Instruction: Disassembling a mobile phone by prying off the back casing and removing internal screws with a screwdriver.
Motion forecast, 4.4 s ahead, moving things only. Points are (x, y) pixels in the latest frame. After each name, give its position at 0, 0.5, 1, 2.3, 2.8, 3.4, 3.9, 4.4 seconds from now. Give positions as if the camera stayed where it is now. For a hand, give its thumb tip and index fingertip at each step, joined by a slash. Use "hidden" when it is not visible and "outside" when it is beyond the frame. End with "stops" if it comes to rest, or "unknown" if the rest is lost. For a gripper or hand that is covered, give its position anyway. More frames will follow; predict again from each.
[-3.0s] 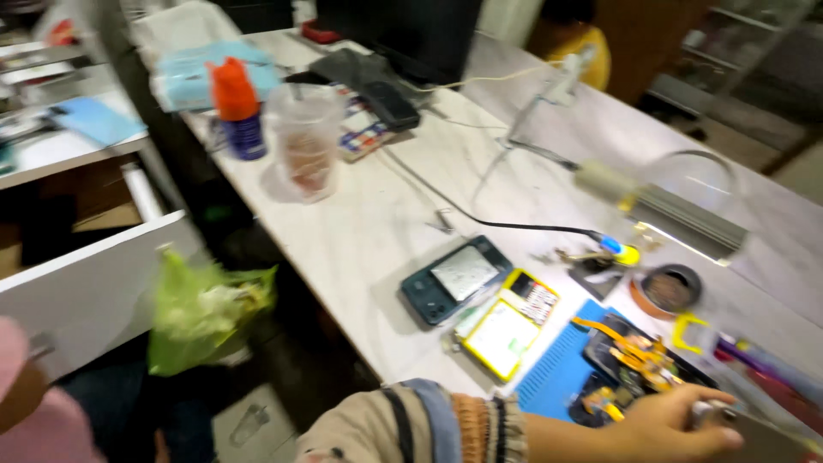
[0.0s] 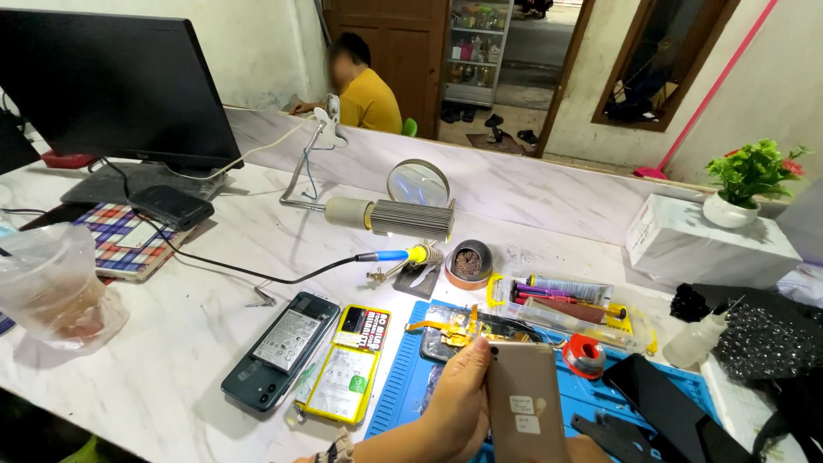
smartphone body with yellow-edged battery: (526, 409) (525, 417) (536, 443) (545, 458) outside (545, 442) (576, 431) (533, 407)
gold phone back casing: (526, 409) (525, 420) (536, 446) (545, 459) outside (545, 445) (576, 431) (533, 407)
left hand: (482, 338)/(511, 348) (490, 349)/(514, 356) (516, 388)/(537, 413) (540, 438)/(561, 459) outside/(556, 454) (526, 421)/(541, 422) (538, 418)/(544, 442) (505, 382)/(511, 412)

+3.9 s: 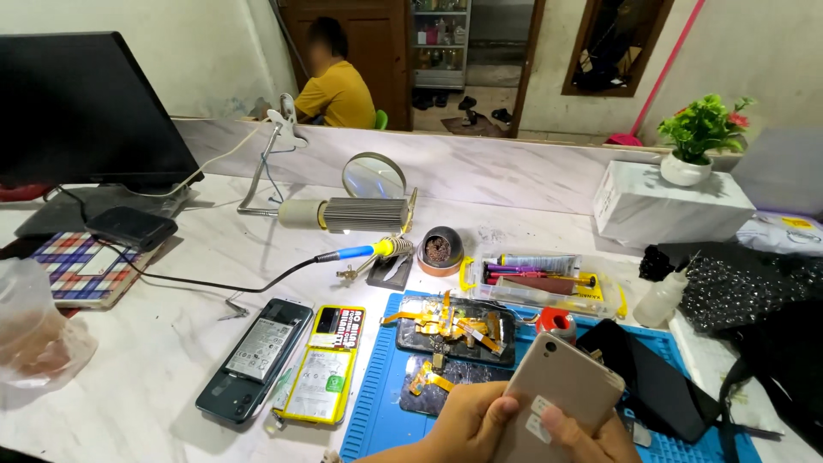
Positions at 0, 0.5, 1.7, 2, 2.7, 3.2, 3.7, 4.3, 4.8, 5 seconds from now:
smartphone body with yellow-edged battery: (553, 406) (514, 387) (552, 372) (553, 373) (528, 380) (494, 394) (505, 409) (495, 405) (475, 370) (481, 381)
gold phone back casing: (553, 406) (515, 387) (553, 372) (554, 373) (529, 380) (495, 393) (511, 409) (519, 419) (584, 427) (569, 441)
left hand: (512, 399)/(524, 420) (482, 366)/(493, 394) (506, 413)/(500, 449) (507, 413)/(500, 449) (464, 364)/(518, 363) (465, 345)/(539, 382) (482, 366)/(543, 393) (489, 370)/(539, 403) (445, 330)/(509, 343) (448, 346)/(521, 370)
right hand: (540, 404)/(541, 376) (481, 458)/(488, 446) (515, 438)/(488, 412) (515, 440)/(486, 416) (507, 422)/(485, 414) (558, 366)/(558, 367) (548, 383)/(540, 357) (533, 406)/(556, 383) (569, 370)/(554, 381) (543, 384)/(545, 406)

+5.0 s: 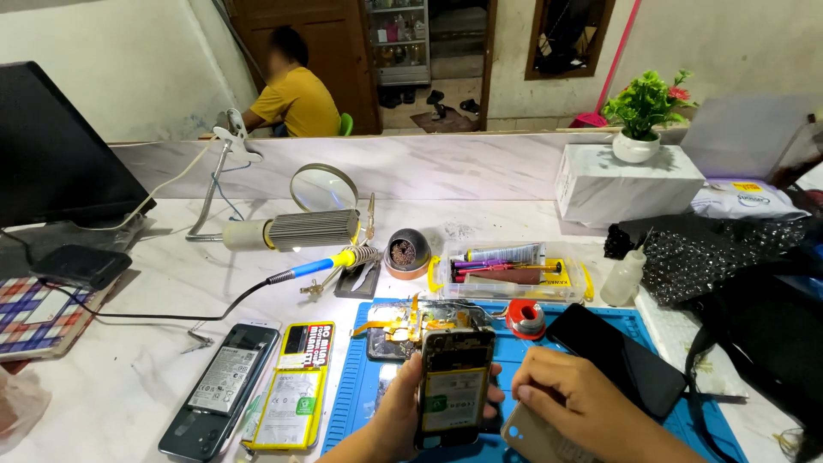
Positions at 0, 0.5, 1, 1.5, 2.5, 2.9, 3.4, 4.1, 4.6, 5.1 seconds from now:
smartphone body with yellow-edged battery: (455, 387) (464, 404) stops
gold phone back casing: (547, 440) (525, 430) stops
left hand: (417, 356)/(496, 369) (427, 379)/(502, 379) (432, 374)/(503, 381) (433, 368)/(499, 374) (439, 356)/(503, 379) (437, 357)/(504, 381) (437, 355)/(502, 374) (439, 354)/(505, 384) (438, 353)/(503, 379) (437, 354)/(501, 372)
right hand: (518, 383)/(522, 404) (530, 397)/(516, 362) (533, 390)/(514, 366) (529, 384)/(508, 356) (525, 380)/(506, 345) (525, 380)/(506, 346) (525, 381)/(505, 345) (536, 384)/(505, 349) stops

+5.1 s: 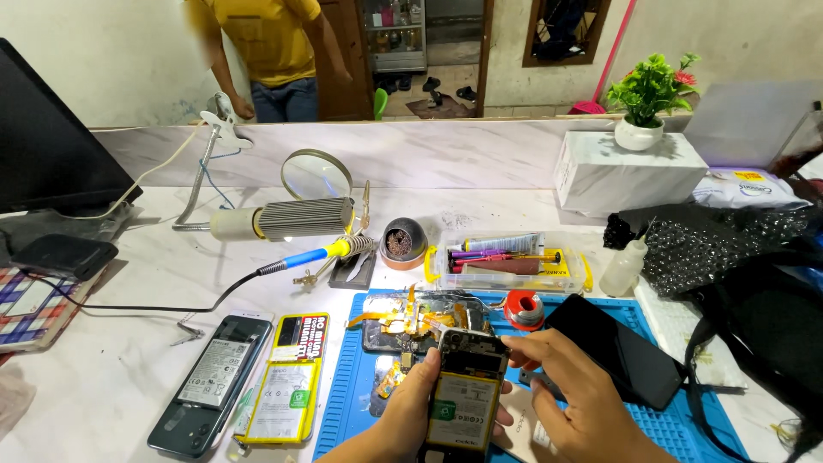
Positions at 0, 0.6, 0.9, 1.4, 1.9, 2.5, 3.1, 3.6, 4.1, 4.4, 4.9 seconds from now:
left hand: (435, 350)/(500, 367) (438, 347)/(504, 381) (435, 345)/(505, 384) (436, 345)/(506, 384) (436, 347)/(505, 380) (461, 372)/(503, 386) (467, 380)/(503, 384) (429, 347)/(501, 370) (433, 353)/(502, 380) (425, 347)/(503, 378) (422, 346)/(501, 374)
right hand: (540, 380)/(502, 341) (544, 383)/(503, 341) (535, 380)/(503, 339) (528, 382)/(503, 336) (530, 382)/(501, 337) (532, 386)/(500, 341) (526, 390)/(498, 342) (527, 391)/(500, 343) (522, 392)/(496, 347) (518, 395)/(495, 345) (515, 396)/(496, 346)

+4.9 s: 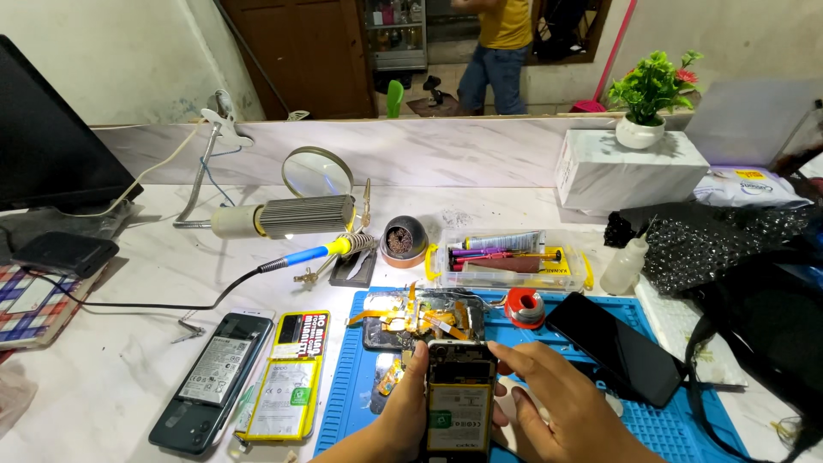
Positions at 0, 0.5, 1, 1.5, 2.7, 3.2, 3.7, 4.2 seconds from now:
smartphone body with yellow-edged battery: (459, 406) (464, 412) (463, 412) (463, 411) (411, 352) (348, 323) (298, 312) (347, 320)
gold phone back casing: (514, 415) (514, 415) (514, 415) (514, 415) (514, 415) (514, 415) outside outside
left hand: (421, 344)/(499, 372) (432, 358)/(502, 370) (431, 359)/(503, 378) (431, 359)/(502, 377) (356, 301)/(431, 297) (276, 324)/(362, 277) (228, 342)/(307, 268) (295, 334)/(366, 282)
right hand: (513, 394)/(494, 344) (516, 400)/(488, 346) (513, 400)/(490, 369) (512, 399)/(488, 379) (685, 335)/(670, 335) (644, 348)/(654, 365) outside/(530, 406) outside/(510, 420)

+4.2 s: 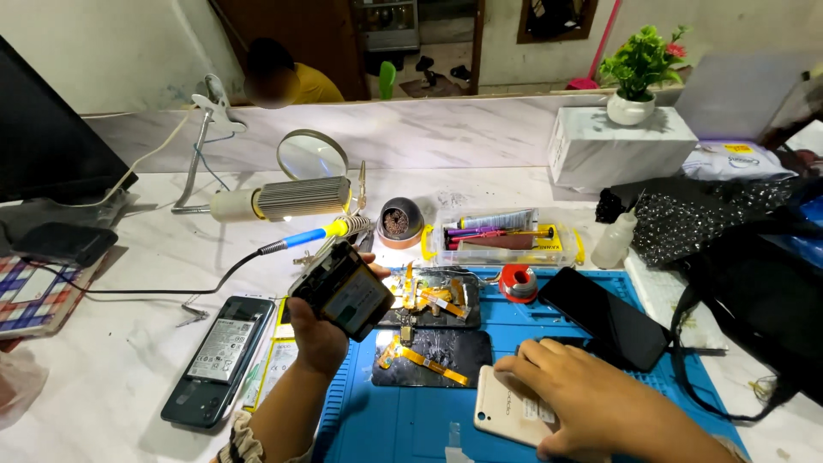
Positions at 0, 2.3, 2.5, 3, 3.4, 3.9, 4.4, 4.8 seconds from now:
smartphone body with yellow-edged battery: (342, 291) hidden hidden hidden (417, 322) (405, 332) (394, 321) (410, 334)
gold phone back casing: (534, 414) hidden hidden hidden hidden (491, 334) (537, 323) (503, 354)

